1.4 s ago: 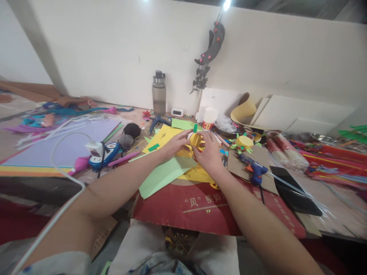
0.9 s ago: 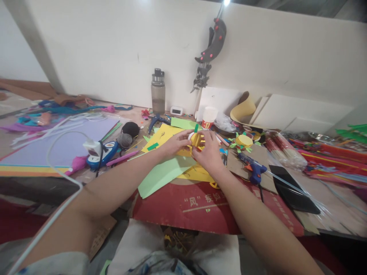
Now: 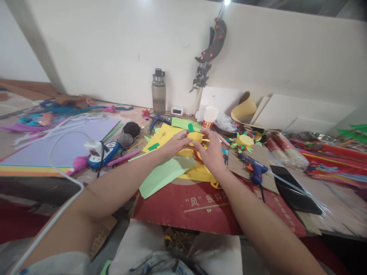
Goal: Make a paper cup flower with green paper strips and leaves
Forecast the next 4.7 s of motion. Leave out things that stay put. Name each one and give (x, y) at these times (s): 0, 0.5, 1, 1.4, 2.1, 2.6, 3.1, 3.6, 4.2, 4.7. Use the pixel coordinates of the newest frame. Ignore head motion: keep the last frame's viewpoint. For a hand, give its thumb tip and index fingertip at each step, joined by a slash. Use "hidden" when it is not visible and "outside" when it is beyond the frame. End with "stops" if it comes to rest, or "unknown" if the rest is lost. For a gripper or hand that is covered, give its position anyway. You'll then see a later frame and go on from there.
left hand: (196, 139)/(195, 138) (198, 142)/(195, 137) (197, 139)/(195, 137) (198, 140)/(193, 140) (198, 140)/(197, 138) (194, 132)/(195, 137) (191, 131)/(193, 137) (191, 132)/(194, 139) (196, 142)/(197, 138) (198, 147)/(193, 138)
right hand: (196, 142)/(200, 132) (198, 139)/(199, 137) (200, 138)/(200, 137) (199, 138)/(199, 135) (200, 138)/(199, 135) (200, 137)/(199, 137) (198, 137)/(196, 135) (195, 140)/(195, 135) (196, 140)/(195, 138) (196, 140)/(197, 139)

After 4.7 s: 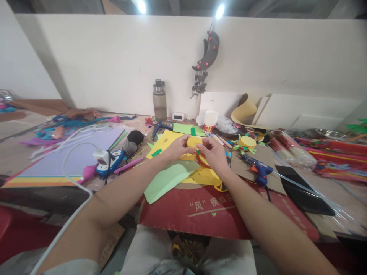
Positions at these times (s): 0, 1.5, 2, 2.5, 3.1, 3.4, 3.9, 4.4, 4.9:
left hand: (200, 151)/(195, 143) (200, 149)/(196, 140) (197, 149)/(195, 141) (201, 146)/(199, 140) (192, 141)/(200, 139) (191, 140)/(200, 139) (197, 146)/(199, 132) (197, 146)/(199, 133) (195, 144)/(194, 131)

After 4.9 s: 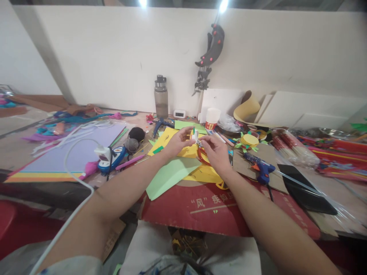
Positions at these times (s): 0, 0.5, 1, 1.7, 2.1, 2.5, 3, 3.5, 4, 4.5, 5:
yellow and white cup-base craft with green tabs: (194, 136) (188, 134) (187, 133) (192, 135) (196, 138) (197, 139) (198, 142) (198, 144) (197, 144) (196, 143) (193, 138)
left hand: (197, 141)/(196, 128) (186, 127)/(193, 132) (183, 123)/(191, 131) (188, 129)/(194, 130) (194, 139)/(197, 128) (197, 146)/(200, 133) (198, 149)/(203, 136) (196, 140)/(200, 139) (195, 138)/(198, 144) (193, 134)/(198, 143) (187, 125)/(196, 139)

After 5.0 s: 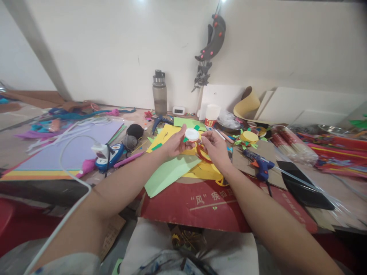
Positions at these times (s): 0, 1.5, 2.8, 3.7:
yellow and white cup-base craft with green tabs: (192, 135) (198, 134) (200, 136) (198, 137)
left hand: (186, 122)/(196, 136) (196, 139)/(196, 128) (201, 139)/(200, 134) (198, 137)/(197, 135)

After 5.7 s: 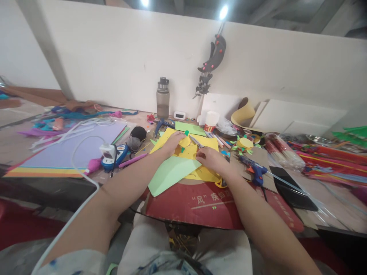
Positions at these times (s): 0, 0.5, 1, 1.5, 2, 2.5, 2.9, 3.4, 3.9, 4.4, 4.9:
yellow and white cup-base craft with green tabs: hidden (182, 138) (184, 139) (192, 145) (193, 148) (193, 147) (196, 148) stops
red and yellow scissors: (198, 146) (199, 146) (205, 155) stops
white pen with red ends: hidden hidden (229, 133) (222, 136) (218, 137) (223, 144) (219, 150) (218, 151) stops
right hand: (198, 158)/(197, 159) (200, 153)/(200, 153) (237, 128)/(234, 134) (232, 128)/(230, 134) (228, 129)/(228, 134) (208, 140)/(209, 140) (206, 142)/(207, 142) stops

